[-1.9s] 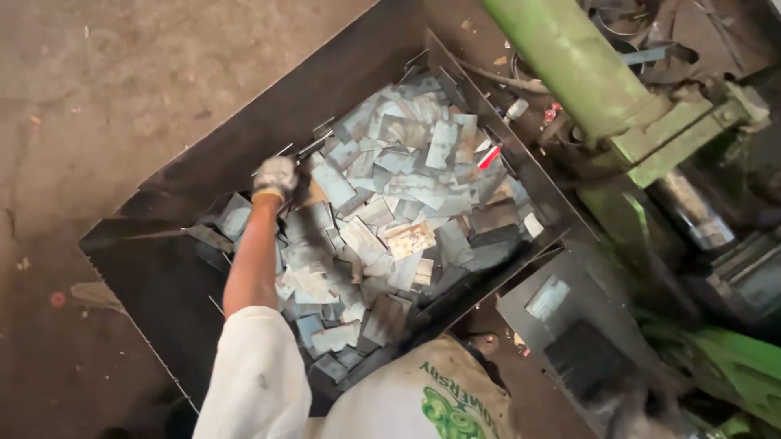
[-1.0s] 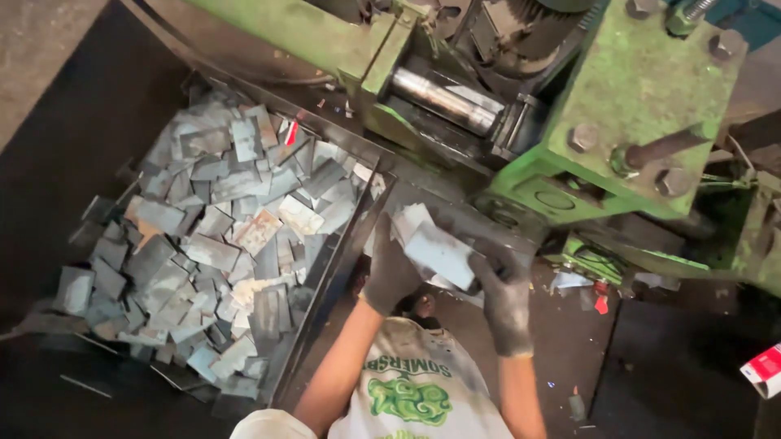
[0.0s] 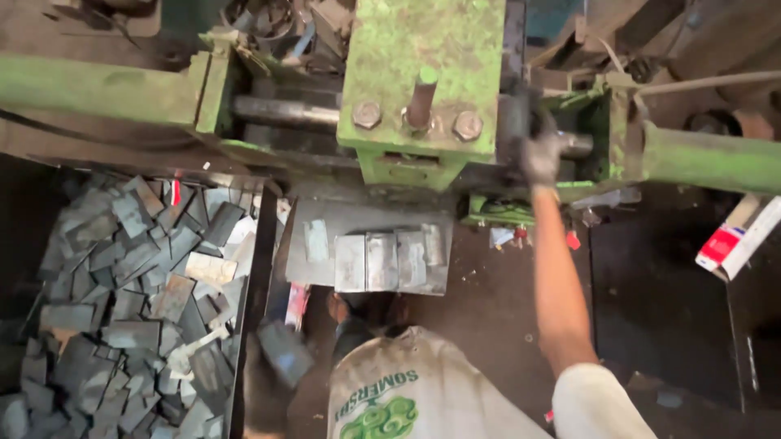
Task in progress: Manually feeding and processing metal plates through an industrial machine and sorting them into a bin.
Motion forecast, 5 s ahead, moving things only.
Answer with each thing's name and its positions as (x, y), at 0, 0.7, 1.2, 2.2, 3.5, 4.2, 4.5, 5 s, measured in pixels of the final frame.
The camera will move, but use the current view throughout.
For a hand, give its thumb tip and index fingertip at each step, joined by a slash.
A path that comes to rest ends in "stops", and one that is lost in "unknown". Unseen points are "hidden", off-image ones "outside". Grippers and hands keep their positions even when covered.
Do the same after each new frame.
blue-gray steel plate: (284, 352) (419, 265) (537, 134) stops
light blue steel plate: hidden hidden (319, 323) (367, 289) (505, 130) stops
pale gray steel plate: hidden hidden hidden hidden (283, 343) (296, 305) (443, 230) (480, 128)
stamped steel plate: (514, 124) (456, 202) (411, 264) stops
stamped steel plate: hidden hidden hidden hidden (509, 191) (348, 271) stops
left hand: (248, 341)/(278, 326) (405, 254)/(409, 236) (302, 307)/(312, 292) (352, 272)/(353, 253) (263, 336)/(285, 321) (285, 293)/(304, 283) (373, 246)/(386, 238) (296, 289)/(311, 287)
right hand: (517, 148)/(526, 130) (447, 276)/(443, 259) (533, 151)/(548, 142) (417, 274)/(419, 261) (522, 172)/(522, 167) (366, 253)/(367, 225) (455, 243)/(458, 225) (490, 160)/(491, 145)

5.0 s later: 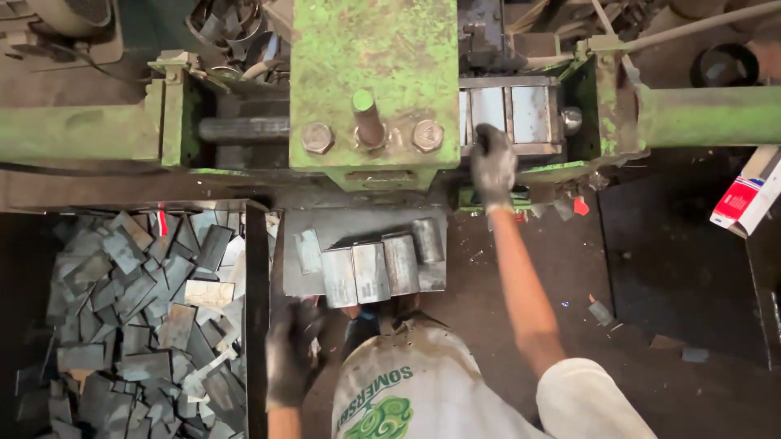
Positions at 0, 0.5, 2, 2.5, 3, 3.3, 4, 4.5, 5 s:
mottled gray steel plate: hidden hidden (132, 263) (134, 246) (118, 260) (105, 272) (282, 312) (272, 268) (193, 257)
blue-tinted steel plate: hidden hidden hidden hidden hidden (108, 235) (313, 277) (311, 241) (210, 221)
rusty brown steel plate: hidden hidden (140, 242) hidden hidden hidden hidden (165, 229) (179, 197)
left hand: (287, 307)/(303, 302) (278, 311)/(291, 301) (202, 286)/(179, 277) (155, 272)/(123, 237) (109, 256)/(107, 245) (78, 261)/(93, 254) (171, 234)/(159, 215) (163, 238)/(158, 216) (151, 206)/(200, 182)
right hand: (478, 144)/(478, 127) (443, 178)/(453, 146) unknown

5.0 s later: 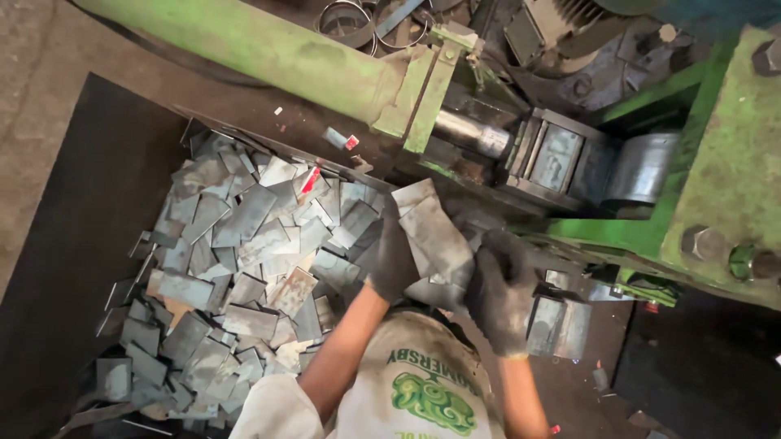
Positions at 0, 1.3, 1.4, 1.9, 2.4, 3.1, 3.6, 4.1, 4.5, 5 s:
blue-gray steel plate: hidden (595, 168) (595, 168) (595, 168) (595, 168) (595, 168) (595, 168) (530, 199) (570, 322) (557, 324)
light blue steel plate: (594, 171) (594, 171) (594, 171) (594, 171) (554, 152) (553, 322) (535, 322) stops
pale gray steel plate: (555, 157) (516, 314) (506, 319) stops
mottled gray steel plate: (437, 283) (470, 197) (482, 164) (505, 134) (491, 138) stops
blue-tinted steel plate: (436, 238) hidden hidden (435, 223) (401, 282) (500, 177) (515, 147) stops
rusty brown steel plate: (416, 201) hidden hidden hidden hidden hidden (466, 209) (409, 294) (453, 240) (555, 166)
left hand: (383, 198)/(443, 194) (470, 182)/(470, 166) (487, 146)/(482, 128) (450, 208)/(451, 197) (412, 287)/(419, 277) (516, 161)/(509, 141) (458, 178)/(482, 190) (399, 276)/(409, 281) (439, 223)/(451, 227) (562, 144)/(556, 143)
right hand: (483, 255)/(490, 238) (496, 328)/(531, 310) (487, 330)/(529, 310) (484, 157)/(499, 132) (528, 158)/(545, 126) (534, 328)/(574, 317) (502, 206)/(514, 181) (539, 217)/(543, 186) (572, 323)/(585, 305) (574, 365)/(579, 358)

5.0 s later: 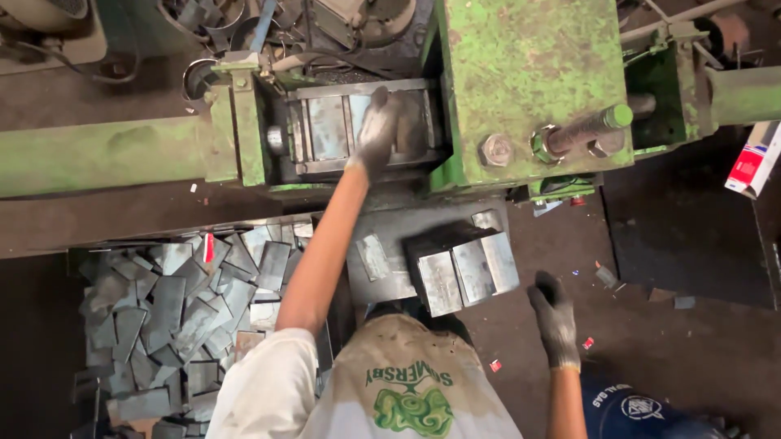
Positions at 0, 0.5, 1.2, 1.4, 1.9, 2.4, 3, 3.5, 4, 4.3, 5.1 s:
left hand: (396, 100)/(401, 99) (406, 192)/(401, 150) (341, 315)/(339, 303) (339, 308)/(339, 299) stops
right hand: (529, 290)/(534, 280) (459, 318)/(460, 325) (437, 323)/(444, 322) (437, 320)/(445, 322) (445, 315)/(446, 322) stops

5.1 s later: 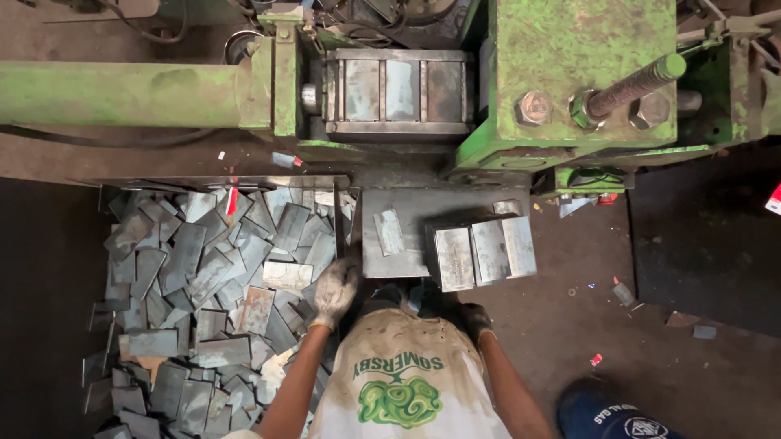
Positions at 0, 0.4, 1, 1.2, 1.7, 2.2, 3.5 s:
left hand: (354, 270)/(355, 263) (354, 270)/(355, 262) (354, 270)/(354, 263) (354, 270)/(355, 263) (355, 269)/(356, 263) (354, 273)/(355, 264) (460, 256)/(425, 229)
right hand: (455, 303)/(456, 308) (454, 303)/(456, 308) (454, 303)/(457, 310) (453, 303)/(457, 309) (453, 303)/(459, 306) (459, 301)/(457, 305) (477, 238)/(479, 214)

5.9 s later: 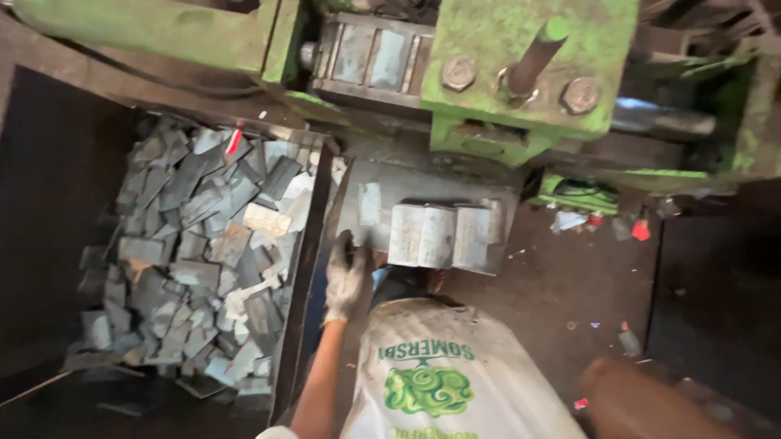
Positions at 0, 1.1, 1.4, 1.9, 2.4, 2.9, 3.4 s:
small bunch of gray steel plates: hidden hidden hidden hidden (187, 165) (212, 144) (226, 162)
left hand: (362, 249)/(350, 234) (370, 286)/(365, 280) (392, 274)/(366, 244) (410, 253)/(389, 223) (221, 168)/(186, 145) (216, 147)/(211, 139) (220, 166)/(231, 159)
right hand: (747, 262)/(755, 250) (581, 199)/(570, 193) (566, 191)/(567, 189) (482, 191)/(484, 179) (399, 223)/(408, 210) (359, 239)/(363, 227) (254, 239)/(266, 219)

